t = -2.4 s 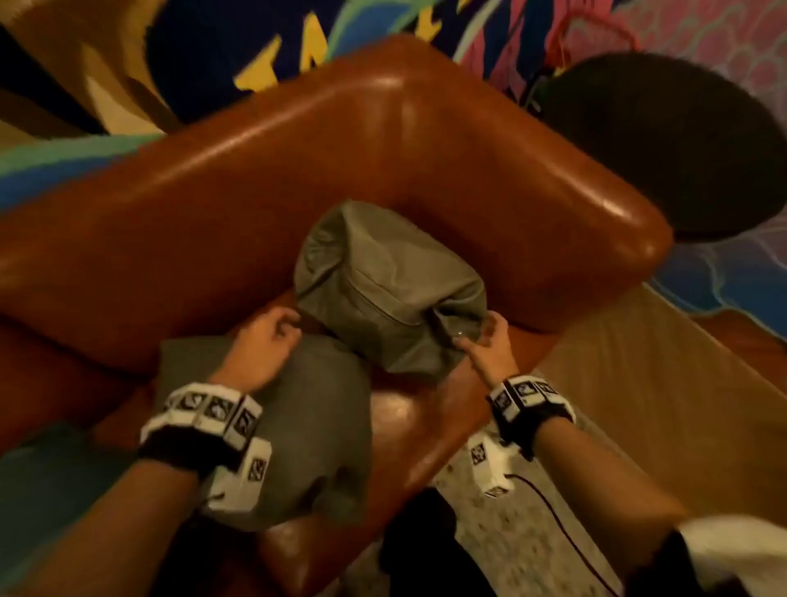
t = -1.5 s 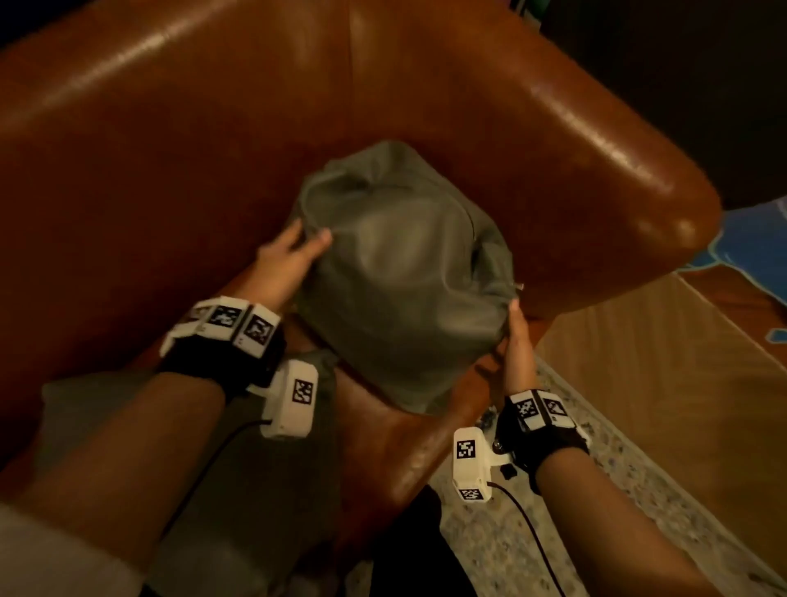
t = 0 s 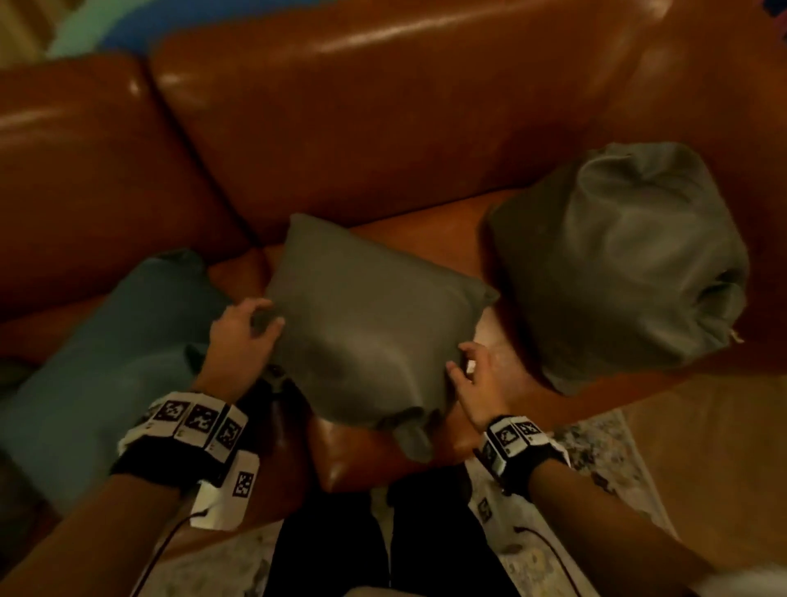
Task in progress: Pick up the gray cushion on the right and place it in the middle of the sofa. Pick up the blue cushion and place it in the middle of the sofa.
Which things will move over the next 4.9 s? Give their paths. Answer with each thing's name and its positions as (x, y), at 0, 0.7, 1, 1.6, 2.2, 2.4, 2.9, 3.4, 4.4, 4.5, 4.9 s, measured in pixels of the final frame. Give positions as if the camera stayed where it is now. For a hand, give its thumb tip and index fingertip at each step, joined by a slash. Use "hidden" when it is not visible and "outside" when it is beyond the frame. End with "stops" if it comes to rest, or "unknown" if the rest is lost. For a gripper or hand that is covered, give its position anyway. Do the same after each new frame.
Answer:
gray cushion: (369, 326) (378, 298) (376, 284) (377, 215) (379, 240) (380, 238) (380, 237) (395, 224) stops
blue cushion: (111, 363) (111, 363) (111, 363) (111, 363) (111, 363) (111, 363) (111, 363) (111, 363) (114, 392) (101, 391) (73, 370)
left hand: (281, 324)/(272, 310) (265, 302)/(263, 271) (306, 330)/(257, 258) (241, 166)/(229, 190) (290, 224)/(249, 226) (284, 225)/(245, 218) (269, 216)/(249, 224) (67, 443)/(50, 433) outside outside outside
right hand: (441, 363)/(452, 347) (492, 261)/(497, 251) (435, 254)/(466, 246) (459, 150)/(459, 152) (436, 139)/(436, 169) (439, 143)/(449, 168) (436, 156)/(465, 157) (217, 320)/(218, 318) (168, 359)/(199, 311) (146, 344)/(202, 295) (149, 309)/(162, 307)

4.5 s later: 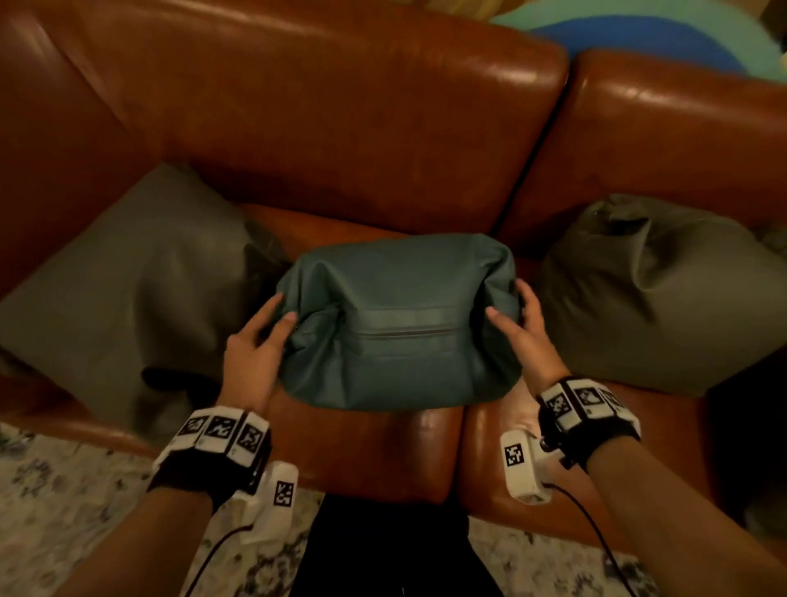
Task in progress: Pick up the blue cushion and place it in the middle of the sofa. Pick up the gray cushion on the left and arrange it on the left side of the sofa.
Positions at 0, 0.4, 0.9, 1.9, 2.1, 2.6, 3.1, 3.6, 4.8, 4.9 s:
blue cushion: (400, 320) (401, 294) (410, 247) (405, 243) stops
gray zippered cushion: (141, 302) (141, 302) (141, 302) (141, 302) (153, 296) (145, 284) (181, 285) (149, 278) (109, 269) (104, 265)
left hand: (290, 314)/(276, 290) (288, 283)/(337, 289) (320, 192)/(314, 189) (137, 374)/(107, 380) (161, 381)/(98, 397) (66, 352)/(38, 347) (39, 337)/(51, 349) outside outside outside
right hand: (482, 304)/(516, 280) (523, 279)/(498, 276) (504, 244)/(504, 234) (305, 255)/(300, 260) (256, 262)/(264, 241) (144, 185)/(188, 188) (201, 203)/(241, 181) (173, 186)/(184, 174) (45, 89)/(60, 76) (50, 79)/(63, 66)

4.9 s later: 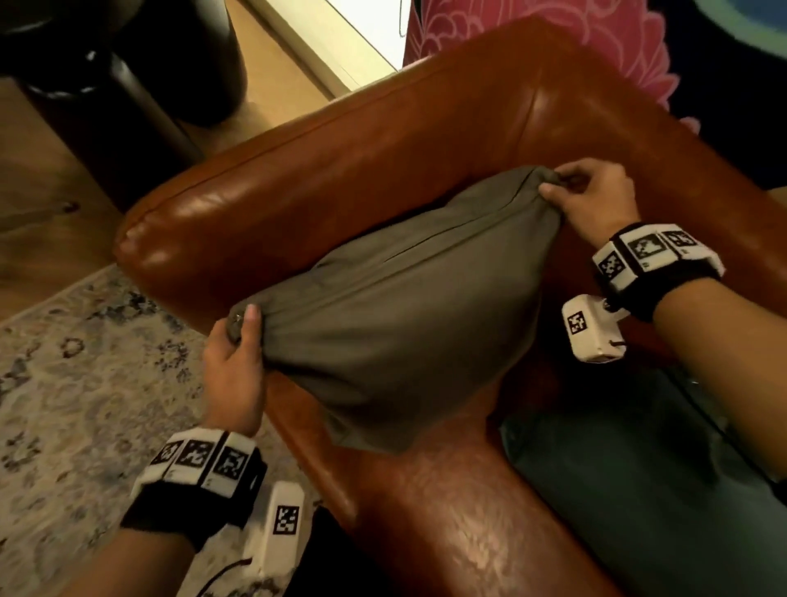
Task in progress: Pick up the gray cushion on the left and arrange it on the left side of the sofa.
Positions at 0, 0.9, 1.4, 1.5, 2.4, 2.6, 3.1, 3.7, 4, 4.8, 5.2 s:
gray zippered cushion: (412, 308) (424, 318) (416, 325) (416, 327) (417, 328) (418, 325) (412, 328) (418, 317) (417, 325) (415, 333) (382, 292)
left hand: (250, 296)/(262, 303) (264, 329)/(251, 319) (244, 342)/(240, 333) (243, 348)/(243, 335) (247, 358)/(235, 346) (245, 376)/(213, 357) (214, 350)/(244, 370) (223, 335)/(246, 379) (254, 369)/(250, 354) (459, 399)/(467, 357) (415, 294)/(406, 251)
right hand: (542, 184)/(551, 174) (562, 175)/(547, 187) (566, 175)/(554, 194) (547, 179)/(548, 199) (565, 200)/(554, 194) (560, 201)/(558, 195) (557, 186)/(586, 184) (552, 183)/(559, 201) (564, 225)/(542, 230) (511, 323)/(533, 275) (439, 278)/(440, 237)

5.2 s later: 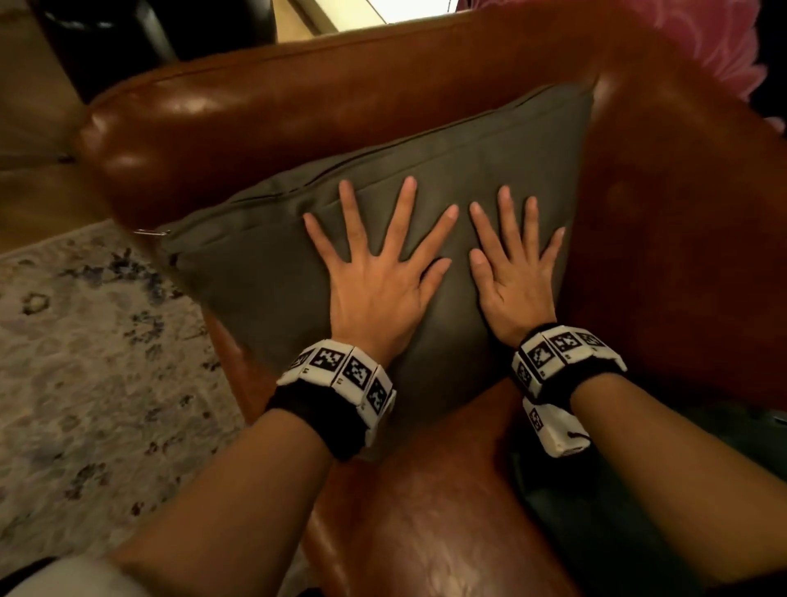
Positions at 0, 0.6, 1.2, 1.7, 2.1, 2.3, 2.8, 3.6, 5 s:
gray zippered cushion: (400, 265) (396, 269) (394, 270) (392, 272) (405, 299) (416, 295) (400, 300) (407, 313) (413, 312)
left hand: (446, 261)/(442, 208) (441, 264)/(411, 199) (386, 361)/(376, 302) (381, 362)/(368, 301) (254, 254)/(132, 230) (230, 247)/(206, 249) (201, 217)/(203, 259) (156, 264)/(195, 308) (197, 281)/(217, 319)
right hand: (475, 250)/(482, 201) (502, 208)/(499, 161) (533, 217)/(541, 179) (501, 283)/(518, 247) (486, 205)/(502, 150) (299, 288)/(283, 240) (561, 143)/(602, 127) (610, 168)/(597, 205) (589, 177)/(609, 201)

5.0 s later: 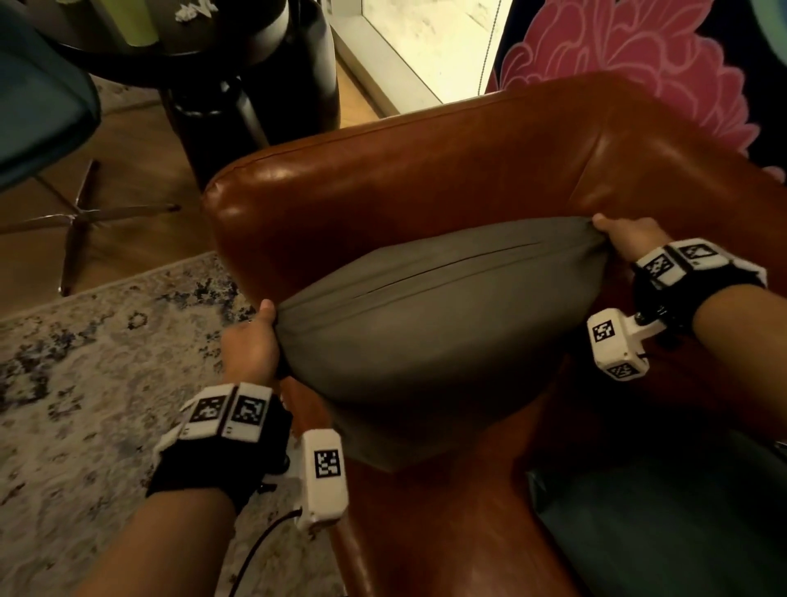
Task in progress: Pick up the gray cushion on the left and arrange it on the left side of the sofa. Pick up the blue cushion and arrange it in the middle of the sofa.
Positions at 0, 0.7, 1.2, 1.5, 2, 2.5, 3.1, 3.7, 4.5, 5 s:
blue cushion: (664, 517) (664, 517) (664, 517) (664, 517) (664, 517) (664, 517) outside outside outside outside
gray zippered cushion: (437, 335) (432, 331) (431, 334) (431, 331) (427, 335) (619, 340) stops
left hand: (269, 295)/(280, 323) (257, 293)/(269, 341) (251, 289)/(265, 342) (258, 312)/(275, 319) (267, 335)/(284, 334) (444, 291)/(422, 270) outside outside/(771, 407) outside/(715, 391) outside/(769, 404)
right hand: (586, 220)/(611, 240) (499, 245)/(486, 225) (573, 215)/(584, 222) (587, 216)/(582, 242) (593, 261)/(577, 286) outside outside outside outside outside

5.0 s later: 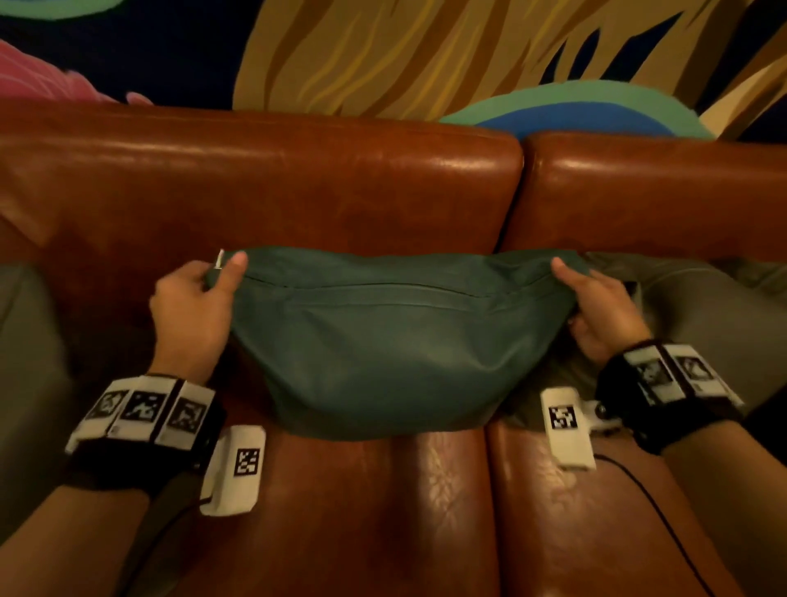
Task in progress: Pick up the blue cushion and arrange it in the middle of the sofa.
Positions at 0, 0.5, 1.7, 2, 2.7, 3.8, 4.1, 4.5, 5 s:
blue cushion: (393, 342) (396, 334) (387, 335) (390, 326) (383, 327) (385, 356) (385, 340) (394, 338) (397, 343)
left hand: (237, 254)/(233, 283) (247, 250)/(250, 273) (384, 367)/(377, 320) (323, 299)/(318, 261) (305, 290)/(280, 253) (218, 263)/(214, 301) (220, 259)/(227, 269) (179, 246)/(191, 267) (255, 285)/(253, 288)
right hand: (551, 266)/(541, 267) (567, 278)/(562, 289) (413, 344)/(408, 308) (469, 288)/(480, 253) (498, 300)/(512, 267) (550, 268)/(555, 278) (534, 268)/(524, 274) (539, 258)/(528, 281) (525, 267)/(525, 270)

